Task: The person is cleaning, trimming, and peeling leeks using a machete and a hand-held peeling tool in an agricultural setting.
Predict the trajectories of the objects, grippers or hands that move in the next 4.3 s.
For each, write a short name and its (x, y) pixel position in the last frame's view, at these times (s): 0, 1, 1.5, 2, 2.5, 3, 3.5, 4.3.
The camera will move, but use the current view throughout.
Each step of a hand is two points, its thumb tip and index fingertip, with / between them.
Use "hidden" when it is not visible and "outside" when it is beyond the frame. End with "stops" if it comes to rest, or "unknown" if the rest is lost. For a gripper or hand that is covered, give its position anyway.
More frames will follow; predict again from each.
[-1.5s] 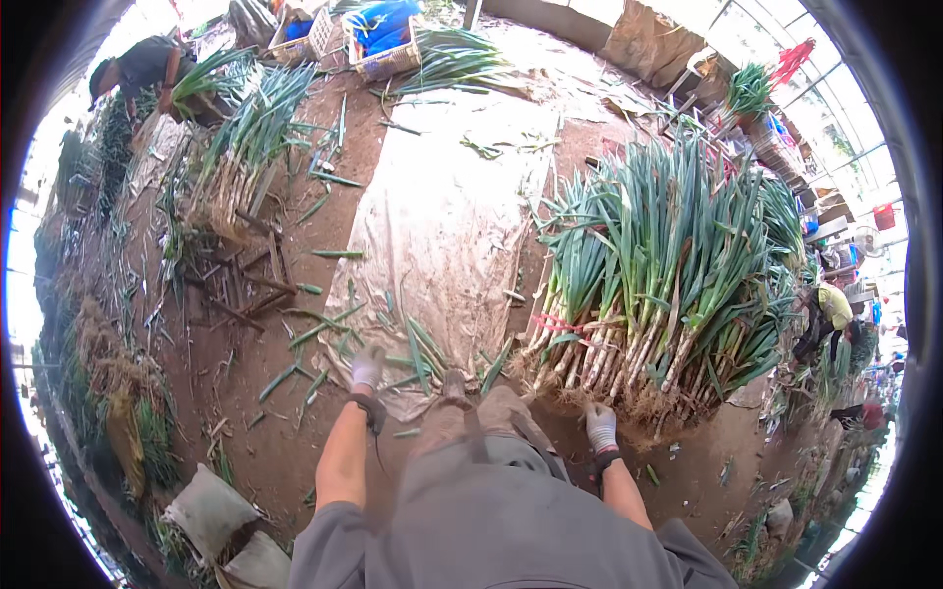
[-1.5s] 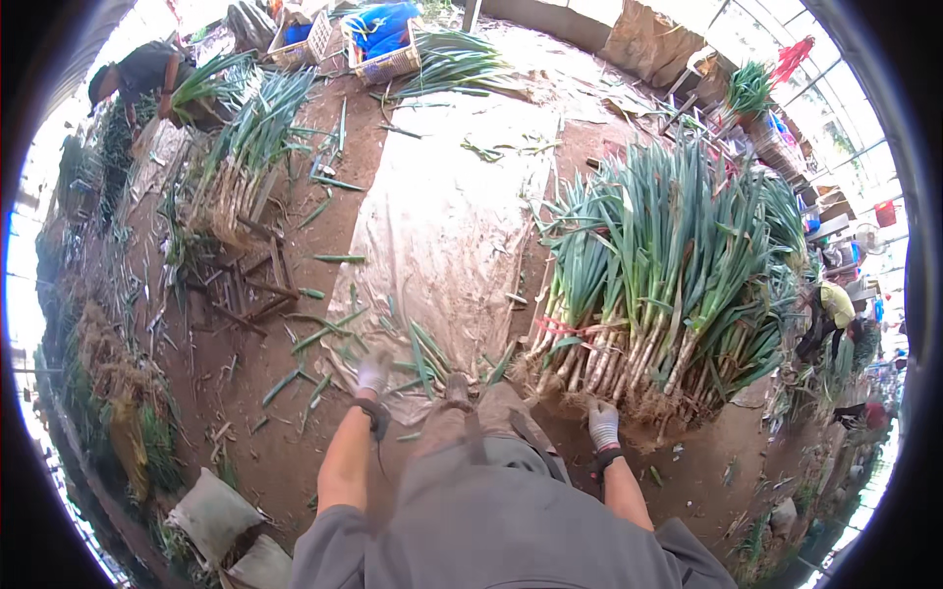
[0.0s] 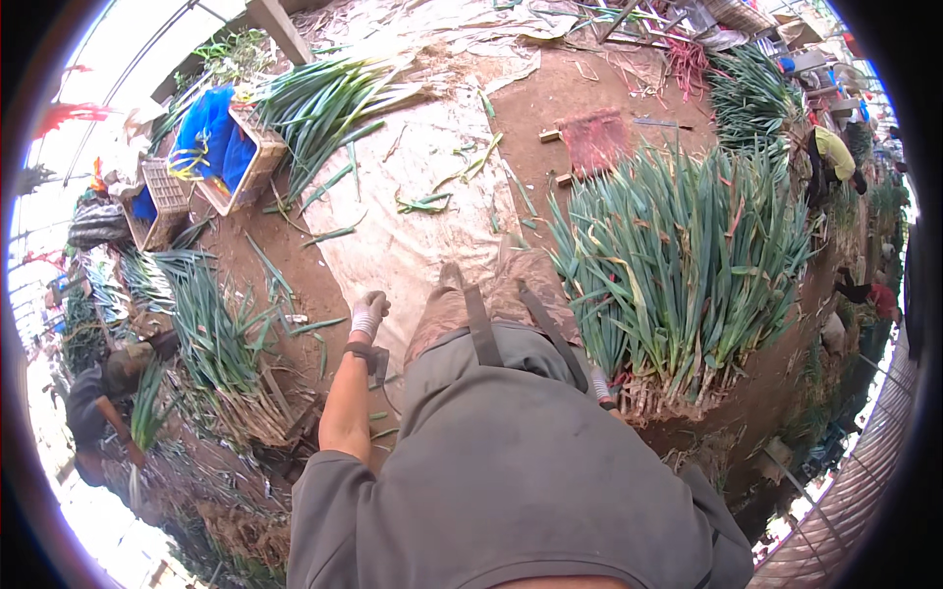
left hand: (383, 291)/(385, 292) (405, 181)/(406, 185) outside outside (627, 9)/(624, 8) (677, 38)/(672, 39) (676, 27)/(674, 31) (743, 2)/(742, 1)
right hand: (578, 366)/(579, 368) (630, 159)/(627, 167) (627, 187)/(624, 191) (622, 114)/(613, 122) (645, 107)/(639, 108) (685, 128)/(681, 128) (686, 94)/(678, 95) (658, 129)/(655, 129)

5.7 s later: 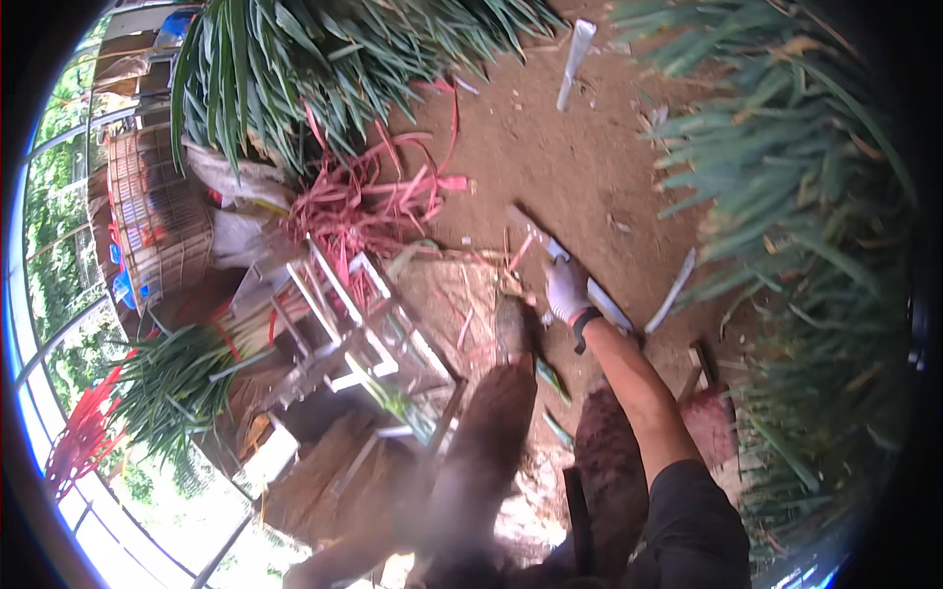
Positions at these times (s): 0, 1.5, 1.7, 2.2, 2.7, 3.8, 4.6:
long machete: (572, 268) (625, 510) (677, 552) hidden hidden outside outside
left hand: (516, 453)/(521, 435) (541, 460)/(533, 439) (631, 532)/(613, 526) outside unknown
right hand: (555, 271)/(556, 265) (612, 545)/(618, 538) outside/(640, 580) unknown

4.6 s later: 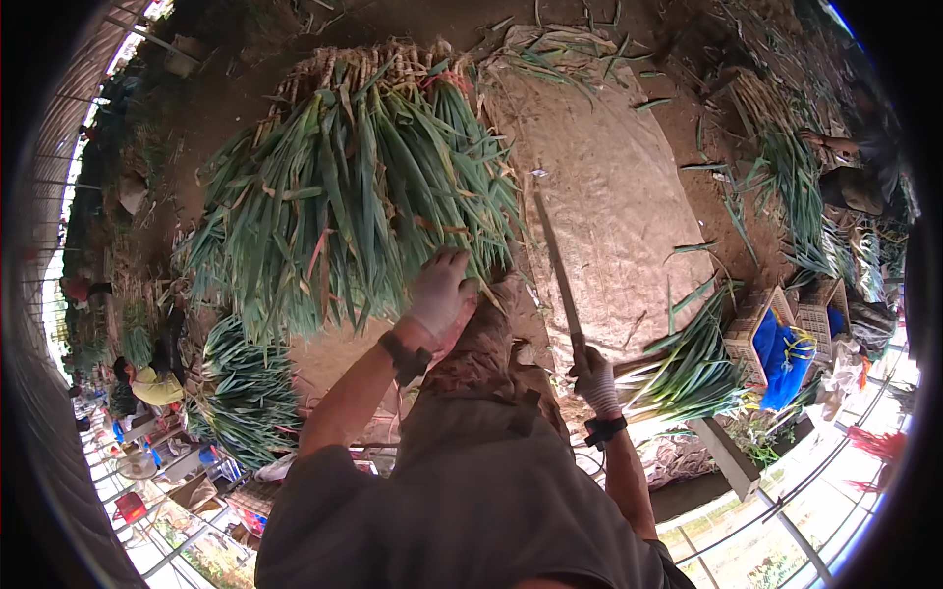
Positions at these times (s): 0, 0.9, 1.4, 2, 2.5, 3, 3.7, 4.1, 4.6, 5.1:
long machete: (561, 283) (552, 197) (505, 121) (526, 184) (500, 214) (509, 210) (458, 106) (454, 93) (448, 76) (483, 113)
left hand: (475, 283)/(468, 254) (182, 389)/(182, 393) (316, 28)/(320, 34) (427, 64)/(417, 55) (396, 139)/(382, 112) (397, 140)/(385, 111) (404, 137)/(388, 110) (410, 144)/(393, 113) stops
right hand: (577, 348)/(574, 353) (579, 240)/(585, 256) (539, 152)/(545, 166) (569, 217)/(577, 230) (533, 253)/(536, 262) (531, 256)/(532, 256) (475, 133)/(472, 146) (470, 116)/(470, 123) (456, 90)/(461, 105) (488, 150)/(489, 158)

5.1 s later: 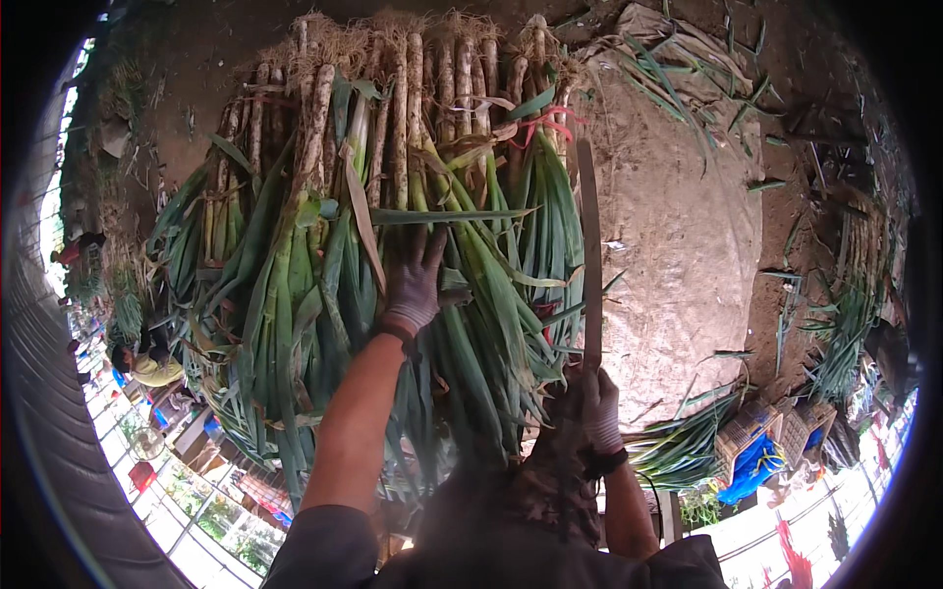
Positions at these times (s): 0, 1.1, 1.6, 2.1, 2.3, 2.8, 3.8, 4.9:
long machete: (592, 265) (486, 256) (485, 250) (497, 85) (542, 196) (627, 289) (579, 248) (669, 366)
red plastic tie with knot: (542, 122) (542, 122) (542, 122) (542, 122) (542, 122) (542, 122) (538, 128) (529, 190)
left hand: (468, 294)/(441, 225) (467, 294)/(439, 226) (461, 290)/(432, 225) (468, 289)/(445, 222) (457, 291)/(435, 226) (455, 273)/(432, 228) (517, 132)/(511, 124) (481, 234)/(479, 221)
right hand: (584, 374)/(580, 370) (506, 354)/(501, 367) (517, 336)/(511, 353) (504, 170)/(503, 198) (563, 296)/(556, 313) (611, 368)/(603, 382) (599, 330)/(591, 348) (654, 426)/(647, 438)

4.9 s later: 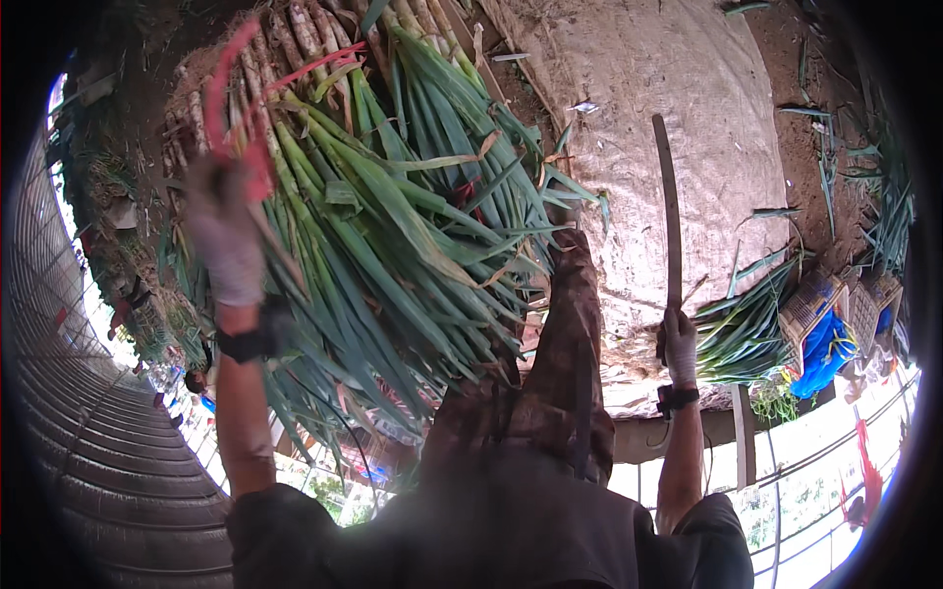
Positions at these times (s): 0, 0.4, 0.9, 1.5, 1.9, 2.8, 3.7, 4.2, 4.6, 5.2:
long machete: (672, 228) (567, 211) (607, 222) (504, 170) (342, 222) (304, 228) (329, 158) (351, 198) (187, 216) (284, 274)
red plastic tie with knot: (228, 110) (403, 166) (430, 159) (157, 439) (247, 298) (270, 355) (391, 400) (437, 412) (461, 416) (486, 420)
thin red plastic tie: (466, 193) (475, 203) (486, 216) (193, 369) (208, 354) (235, 406) hidden hidden hidden hidden
left hand: (243, 159)/(242, 149) (466, 213)/(468, 207) (466, 209)/(459, 203) (143, 456)/(141, 447) (253, 312)/(231, 298) (279, 374)/(268, 359) (503, 447)/(515, 448) (459, 428)/(461, 426) (553, 465)/(561, 464) (497, 434)/(500, 432)
right hand: (669, 309)/(663, 325) (595, 315)/(590, 331) (615, 311)/(614, 332) (556, 286)/(561, 305) (438, 310)/(455, 319) (396, 311)/(420, 326) (421, 195)/(455, 214) (451, 251)/(482, 271) (282, 216)/(307, 215) (393, 325)/(416, 329)

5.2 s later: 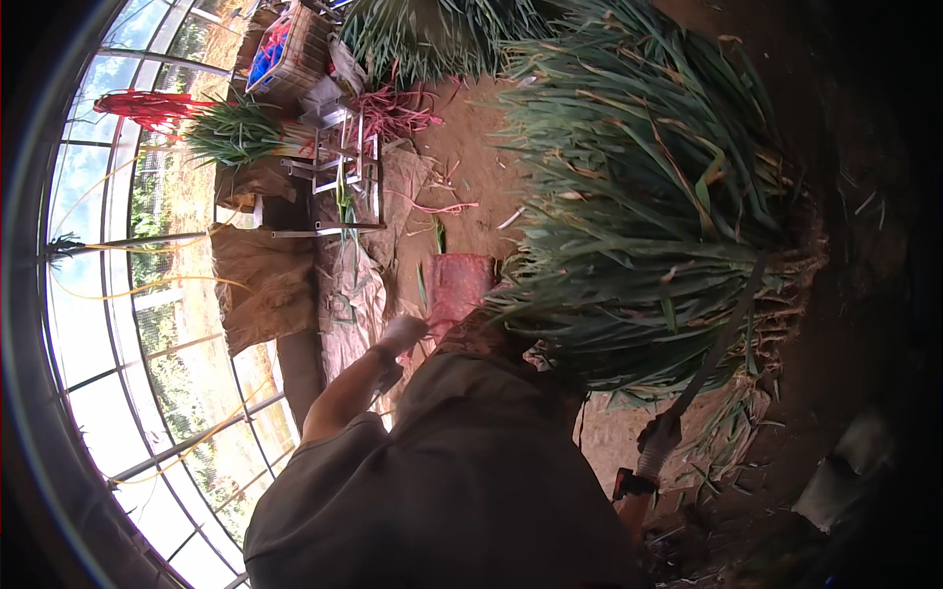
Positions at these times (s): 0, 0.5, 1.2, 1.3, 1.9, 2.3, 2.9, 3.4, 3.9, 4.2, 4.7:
long machete: (722, 346) (685, 205) (494, 164) (482, 177) (479, 142) (456, 174) (432, 210) (409, 175) (400, 221) (399, 248) (397, 291)
red plastic tie with knot: (439, 324) (312, 96) hidden hidden hidden hidden hidden hidden hidden hidden hidden
pink string scrap: (442, 208) (442, 208) (442, 208) (442, 208) (442, 208) (442, 208) (442, 208) (442, 177) (419, 158) stops
left hand: (419, 333)/(416, 332) (283, 109)/(286, 90) (437, 244)/(435, 253) (449, 240)/(455, 249) (454, 193)/(452, 193) (343, 233)/(344, 229) (409, 222)/(412, 224) (391, 186)/(395, 184) (388, 237)/(393, 232) (404, 264)/(409, 253) (394, 319)/(391, 309)
right hand: (670, 406)/(659, 412) (643, 290)/(633, 300) (514, 241)/(519, 238) (494, 243)/(500, 235) (490, 231)/(498, 230) (546, 317)/(554, 326) (536, 326)/(541, 339) (526, 323)/(531, 335) (512, 303)/(516, 311) (525, 329)/(529, 328) (541, 317)/(542, 320)

